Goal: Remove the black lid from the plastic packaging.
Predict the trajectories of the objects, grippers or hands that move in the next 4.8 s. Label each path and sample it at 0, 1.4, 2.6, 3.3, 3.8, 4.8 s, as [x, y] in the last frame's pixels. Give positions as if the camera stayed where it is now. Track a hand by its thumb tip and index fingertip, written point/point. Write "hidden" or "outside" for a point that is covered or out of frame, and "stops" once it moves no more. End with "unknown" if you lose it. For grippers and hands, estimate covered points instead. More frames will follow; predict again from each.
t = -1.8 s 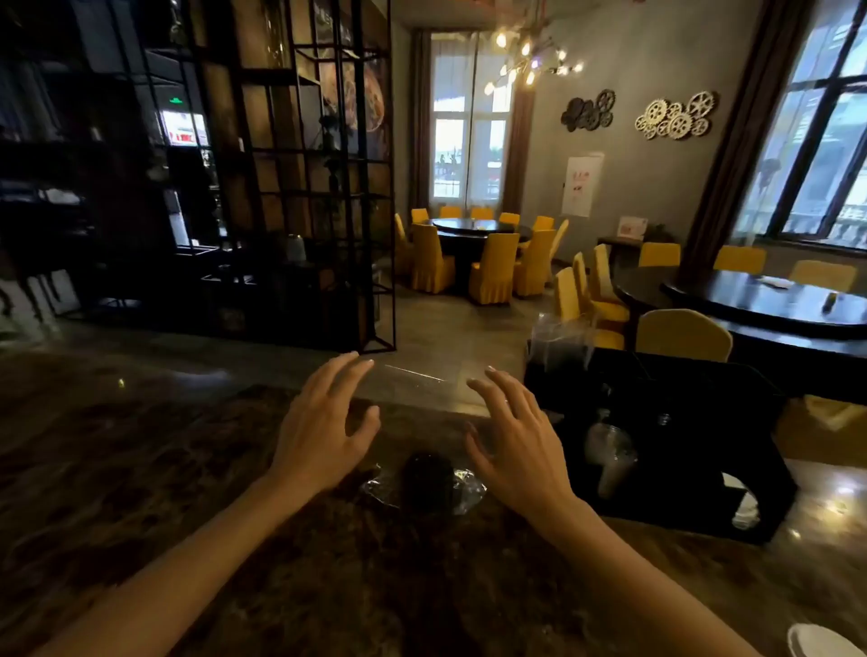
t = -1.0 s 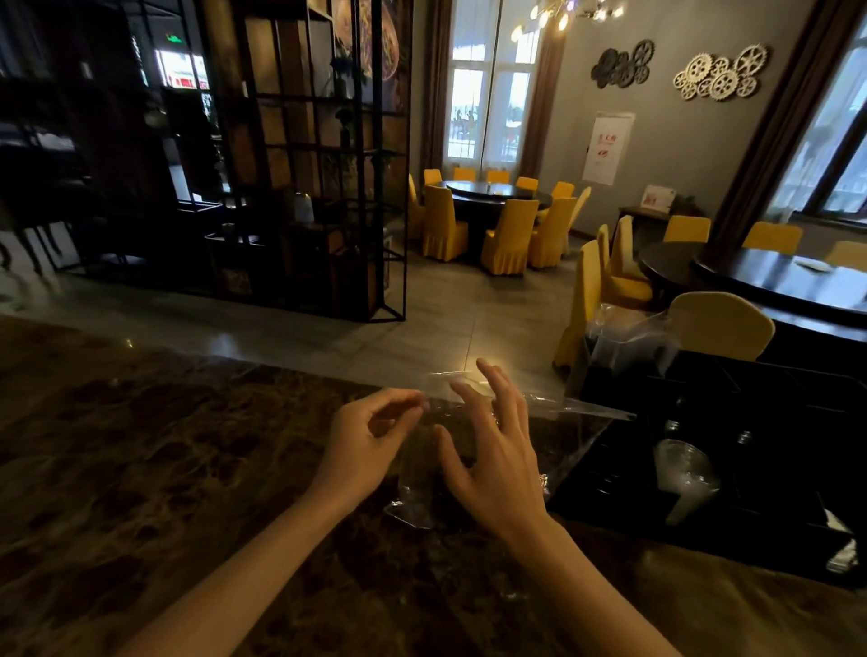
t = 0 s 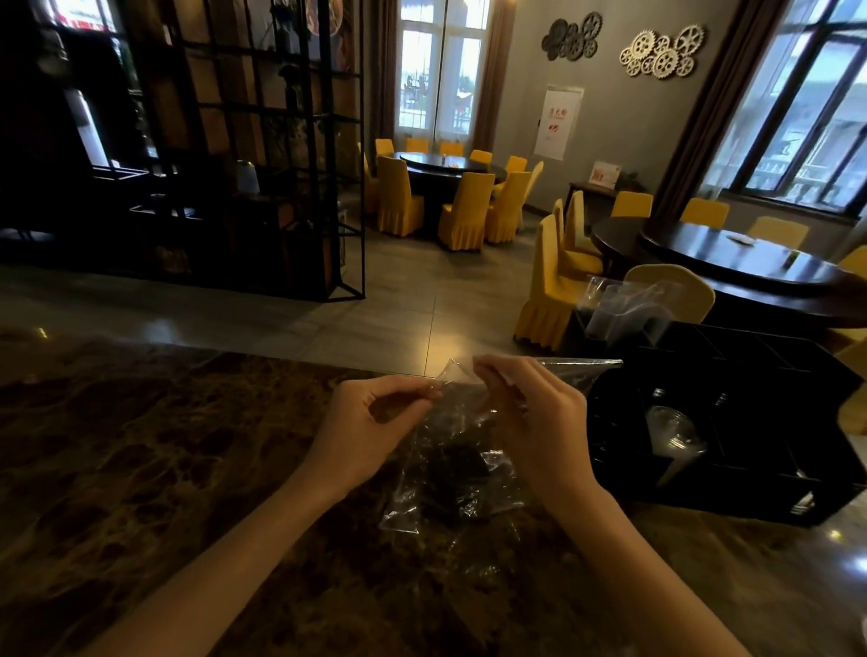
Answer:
clear plastic bag: [458, 454] [482, 452] [490, 433] [484, 444] [480, 468] [470, 473]
left hand: [426, 405]/[437, 385] [459, 357]/[467, 344] [399, 304]/[413, 307] [501, 345]/[524, 334] [526, 408]/[523, 373] [451, 494]/[475, 450]
right hand: [487, 372]/[481, 359] [575, 362]/[573, 352] [622, 336]/[618, 321] [553, 380]/[541, 335] [541, 442]/[514, 339] [510, 493]/[474, 406]

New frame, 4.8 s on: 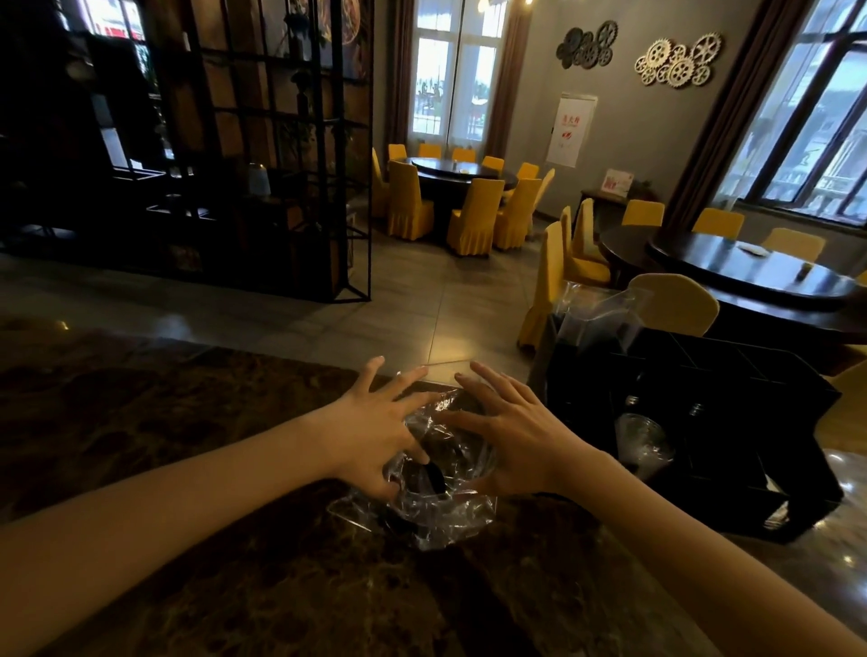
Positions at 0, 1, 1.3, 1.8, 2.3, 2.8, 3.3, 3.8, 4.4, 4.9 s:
clear plastic bag: [427, 471] [422, 484] [412, 480] [397, 471] [388, 479] [383, 487] [385, 493] [387, 469] [410, 463] [418, 468]
stack of black lids: [423, 488] [423, 488] [423, 488] [423, 488] [423, 488] [423, 488] [423, 488] [409, 482] [433, 486] [445, 479]
left hand: [402, 491]/[433, 449] [394, 495]/[410, 472] [387, 470]/[381, 472] [386, 459]/[369, 465] [369, 490]/[387, 438] [365, 504]/[374, 438] [375, 510]/[373, 447] [389, 515]/[380, 456] [402, 504]/[414, 431] [414, 493]/[430, 436]
right hand: [456, 491]/[433, 405] [441, 495]/[435, 457] [437, 501]/[442, 469] [408, 490]/[406, 438] [389, 505]/[390, 430] [387, 515]/[395, 432] [394, 516]/[401, 439] [378, 492]/[399, 443] [395, 488]/[437, 453] [413, 478]/[461, 441]

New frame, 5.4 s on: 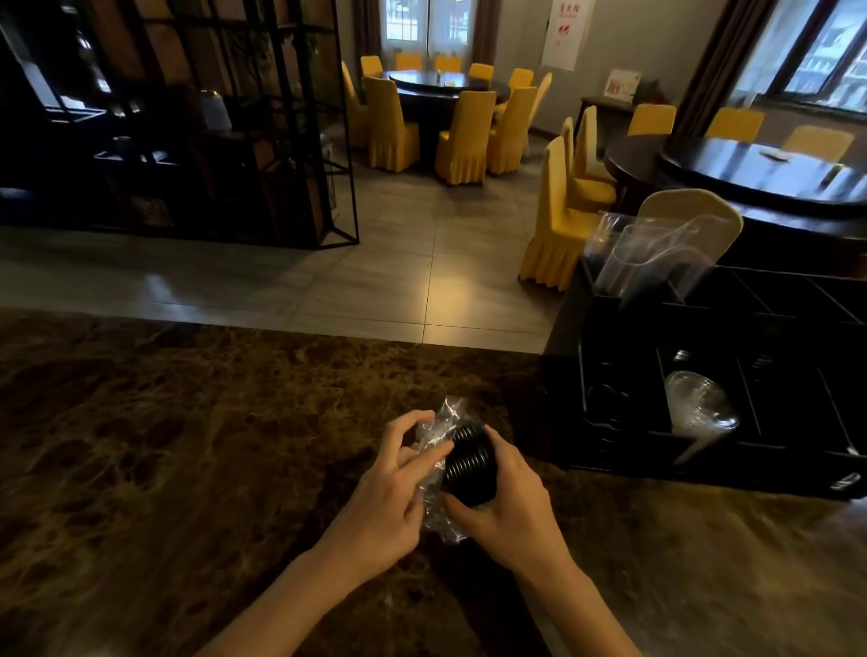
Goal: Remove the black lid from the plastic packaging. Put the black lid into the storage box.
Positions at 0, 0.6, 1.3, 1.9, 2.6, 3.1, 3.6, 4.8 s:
clear plastic bag: [439, 467] [433, 442] [429, 430] stops
stack of black lids: [469, 463] [463, 454] [461, 469] [648, 487] [689, 411] [651, 384] [624, 393] [628, 389]
left hand: [420, 494]/[453, 437] [419, 484]/[419, 421] [415, 486]/[414, 418] [627, 523]/[593, 450] [652, 446]/[671, 438] [629, 440]/[638, 426] [632, 446]/[622, 425] [668, 478]/[648, 424]
right hand: [437, 492]/[478, 418] [443, 501]/[481, 436] [431, 553]/[491, 458] [662, 583]/[714, 476] [716, 483]/[725, 411] [672, 444]/[670, 382] [646, 438]/[642, 382] [653, 452]/[651, 398]

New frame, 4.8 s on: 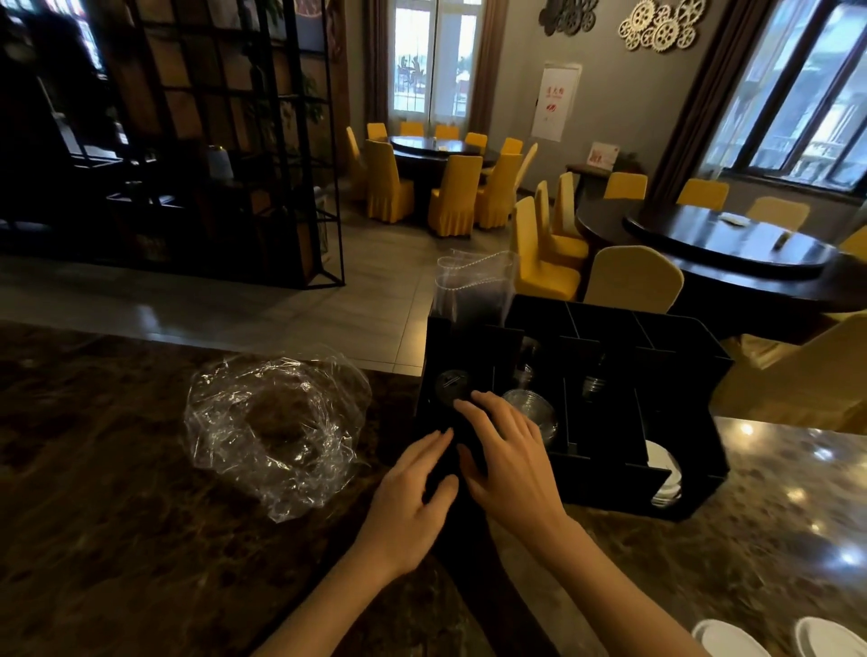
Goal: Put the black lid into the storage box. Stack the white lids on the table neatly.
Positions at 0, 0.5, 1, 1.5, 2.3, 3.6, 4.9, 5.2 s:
white cup lid: [729, 642] [729, 642] [729, 642] [729, 642] [729, 642] [729, 642] outside outside
left hand: [455, 472]/[451, 426] [501, 558]/[507, 492] outside/[669, 649] outside outside outside/[734, 605] outside outside
right hand: [462, 454]/[462, 404] [545, 559]/[554, 497] outside outside outside outside/[768, 636] outside outside

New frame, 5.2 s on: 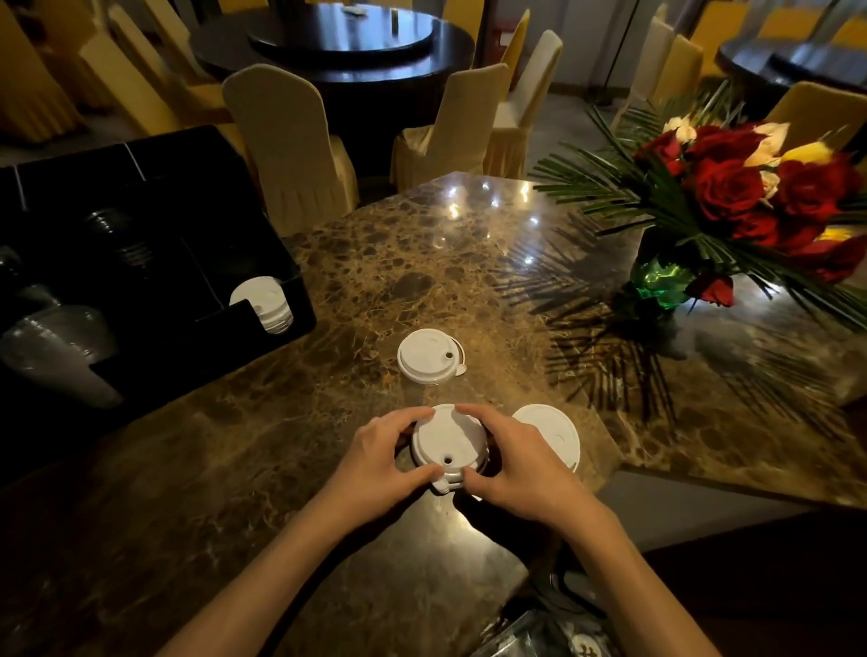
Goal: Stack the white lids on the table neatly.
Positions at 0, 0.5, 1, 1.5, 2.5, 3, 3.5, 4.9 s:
white cup lid: [450, 440] [487, 413] [546, 415] [549, 436] [522, 430] [480, 387] [441, 356] [433, 348]
white cup lid: [450, 451] [486, 424] [544, 426] hidden hidden hidden hidden hidden
white cup lid: [452, 463] [486, 433] [544, 435] hidden hidden hidden hidden hidden
white cup lid: [547, 436] [547, 436] [547, 436] [547, 436] [521, 445] hidden hidden hidden
left hand: [443, 469]/[431, 404] [476, 444]/[469, 374] [535, 444]/[532, 376] [534, 457]/[542, 390] [502, 409]/[506, 390] [469, 405]/[458, 360] [424, 350]/[413, 348] [418, 345]/[398, 331]
right hand: [454, 473]/[454, 404] [494, 449]/[496, 371] [556, 450]/[562, 373] [549, 468]/[567, 403] [530, 466]/[532, 390] [511, 403]/[515, 374] [471, 341]/[466, 323] [449, 325]/[445, 318]

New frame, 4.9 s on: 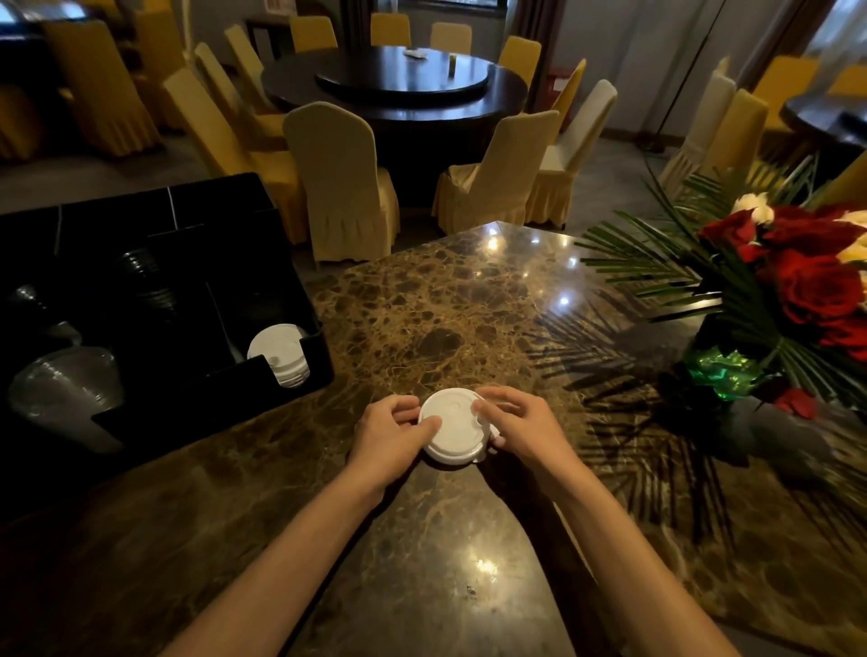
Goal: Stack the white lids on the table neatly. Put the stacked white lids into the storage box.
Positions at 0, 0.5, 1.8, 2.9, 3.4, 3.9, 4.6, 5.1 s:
white cup lid: [454, 423] [464, 427] [409, 438] [389, 407] [322, 373] [273, 318] [258, 304] [261, 310]
white cup lid: [454, 436] [465, 440] [380, 483] hidden hidden hidden hidden hidden
left hand: [438, 418]/[418, 397] [450, 440]/[437, 388] [357, 441]/[373, 404] [353, 428]/[349, 384] [235, 398]/[281, 374] [214, 382]/[250, 352] [185, 389]/[263, 363] [217, 391]/[283, 370]
right hand: [474, 399]/[471, 390] [481, 412]/[484, 382] [416, 441]/[410, 365] [381, 459]/[406, 342] [323, 418]/[319, 320] [288, 355]/[266, 293] [274, 328]/[245, 281] [274, 333]/[244, 290]

